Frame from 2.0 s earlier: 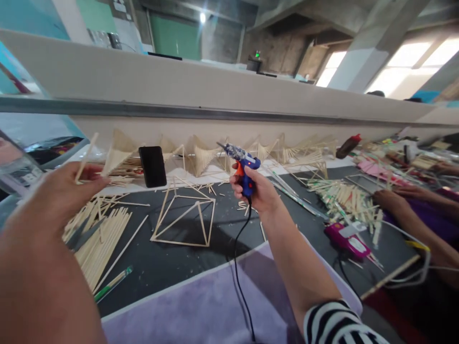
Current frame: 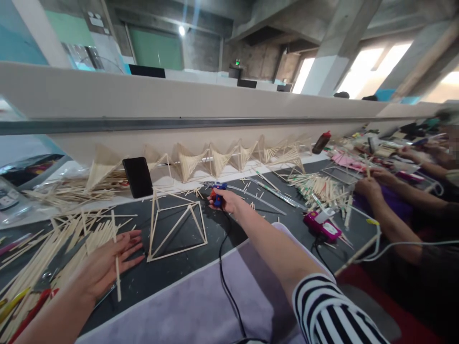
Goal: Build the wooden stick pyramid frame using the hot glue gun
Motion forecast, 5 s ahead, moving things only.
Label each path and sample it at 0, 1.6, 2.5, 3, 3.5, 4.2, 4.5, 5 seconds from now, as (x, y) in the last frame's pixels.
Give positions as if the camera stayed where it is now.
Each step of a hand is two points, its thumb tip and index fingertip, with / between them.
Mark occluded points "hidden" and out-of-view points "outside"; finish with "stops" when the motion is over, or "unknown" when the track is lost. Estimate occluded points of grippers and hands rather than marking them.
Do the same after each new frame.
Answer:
single wooden stick: (116, 255) (114, 226) (91, 216) (101, 212) (165, 216) (218, 187) (217, 179) (202, 204)
left hand: (136, 238)/(138, 233) (147, 219)/(154, 220) (127, 208)/(137, 213) (134, 205)/(142, 208) (182, 227)/(187, 238) (195, 242)/(200, 236) (202, 245)/(204, 252) (192, 216)/(189, 222)

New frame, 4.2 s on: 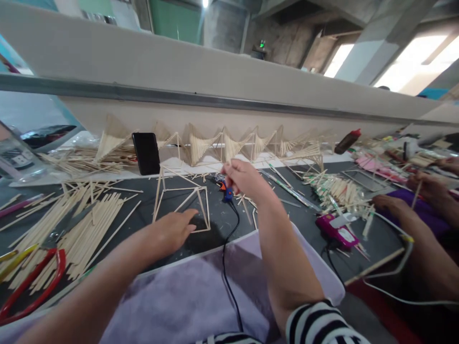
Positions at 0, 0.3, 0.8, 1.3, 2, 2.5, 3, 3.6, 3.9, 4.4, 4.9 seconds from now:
single wooden stick: (229, 172) (230, 162) (210, 187) (202, 189) (213, 191) (208, 195) (215, 178) (214, 182) (214, 182) (216, 177) (215, 178)
wooden stick pyramid frame: (182, 201) (182, 201) (182, 201) (182, 201) (182, 201) (178, 206) (165, 206) (170, 206) (171, 207) (177, 208) (181, 207)
left hand: (197, 226)/(203, 220) (205, 230)/(206, 238) (198, 198)/(194, 205) (188, 197)/(184, 206) (160, 205)/(156, 207) (162, 222)/(154, 224) (147, 172)/(154, 167) (153, 174)/(160, 171) (154, 174)/(160, 171) (161, 179)/(164, 175) (163, 180)/(165, 177)
right hand: (227, 166)/(225, 173) (223, 161)/(220, 168) (200, 197)/(194, 198) (188, 197)/(193, 199) (208, 196)/(208, 201) (205, 193)/(203, 189) (200, 179)/(198, 174) (197, 182)/(196, 182) (197, 182)/(196, 182) (201, 177)/(200, 173) (201, 178)/(200, 177)

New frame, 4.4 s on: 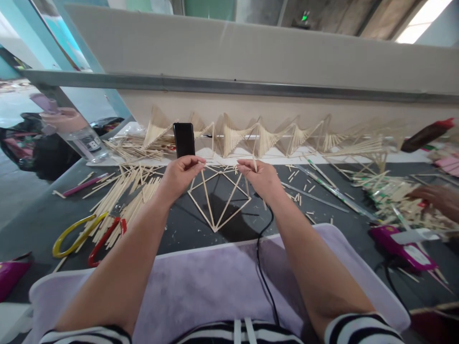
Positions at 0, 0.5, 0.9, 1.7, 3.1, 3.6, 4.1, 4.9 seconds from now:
single wooden stick: (255, 168) (253, 169) (253, 169) (272, 179) (218, 180) (221, 186) (222, 192) (217, 196)
left hand: (203, 166)/(204, 162) (204, 167)/(205, 164) (202, 168)/(203, 165) (219, 170)/(221, 179) (231, 182)/(225, 188) (227, 199)/(226, 199) (226, 201)/(228, 201) (196, 165)/(195, 160)
right hand: (240, 167)/(238, 163) (240, 168)/(237, 166) (238, 167)/(235, 165) (280, 138)/(261, 143) (267, 152)/(259, 156) (230, 206)/(230, 207) (225, 189)/(220, 184) (216, 188)/(214, 187)

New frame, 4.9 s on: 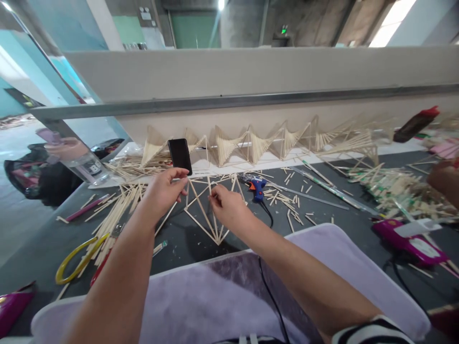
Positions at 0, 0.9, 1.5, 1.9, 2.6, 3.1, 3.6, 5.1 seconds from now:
single wooden stick: (213, 206) (204, 208) stops
left hand: (190, 179)/(189, 174) (193, 181)/(195, 177) stops
right hand: (212, 199)/(210, 198) (206, 209)/(203, 208) (207, 210)/(204, 209) (207, 209)/(205, 209) (207, 209)/(205, 209) (208, 211)/(204, 211) stops

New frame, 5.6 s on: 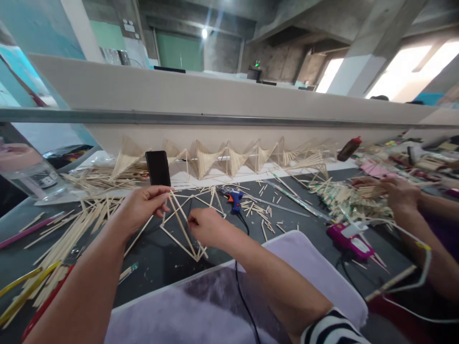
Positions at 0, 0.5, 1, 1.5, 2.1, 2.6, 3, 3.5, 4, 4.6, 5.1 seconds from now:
blue hot glue gun: (235, 198) (235, 198) (235, 198) (237, 188) (255, 152) (241, 174) (235, 177) (235, 180) (235, 180) (234, 179) (224, 194)
single wooden stick: (187, 222) (206, 218) (188, 202) (189, 205) (178, 202) (185, 211) (187, 213) (186, 213) (188, 213) (187, 215) (150, 191)
left hand: (173, 196)/(175, 190) (193, 203)/(191, 200) (195, 195)/(189, 200) (193, 195)/(188, 200) (182, 190)/(179, 196) (189, 196)/(191, 199) (191, 198)/(193, 203) (191, 199)/(194, 204) (192, 199)/(196, 203) (193, 200)/(196, 205) (148, 177)/(152, 178)
right hand: (195, 226)/(190, 228) (207, 218)/(203, 220) (244, 190)/(246, 195) (236, 194)/(238, 197) (244, 169)/(245, 162) (227, 188)/(222, 185) (221, 188)/(225, 190) (221, 189)/(221, 187) (222, 188)/(225, 189) (224, 188)/(230, 192) (211, 207)/(214, 204)

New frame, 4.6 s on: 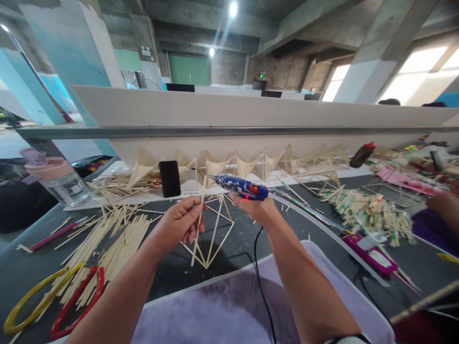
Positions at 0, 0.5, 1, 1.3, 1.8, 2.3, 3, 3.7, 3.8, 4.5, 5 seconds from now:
blue hot glue gun: (242, 187) (232, 202) (211, 221) (211, 221) (212, 220) (212, 220) (222, 214) (247, 196) (247, 199) (245, 206) (245, 206)
single wooden stick: (199, 221) (166, 198) (146, 189) (146, 190) (146, 189) (148, 189) (161, 199) (167, 197) (168, 197) (183, 206) (200, 213)
left hand: (204, 207)/(207, 212) (165, 186)/(168, 187) (140, 178)/(145, 179) (138, 178)/(144, 179) (140, 178)/(145, 179) (142, 179)/(148, 180) (156, 185)/(161, 184) (164, 185)/(168, 185) (166, 186)/(170, 185) (183, 194)/(186, 194) (202, 205)/(204, 207)
right hand: (232, 195)/(238, 199) (220, 213)/(223, 211) (209, 234)/(220, 233) (208, 234)/(220, 232) (213, 230)/(224, 231) (215, 230)/(225, 230) (218, 229)/(224, 228) (239, 192)/(239, 196) (239, 194)/(240, 199) (245, 195)/(248, 199) (202, 222)/(202, 222)

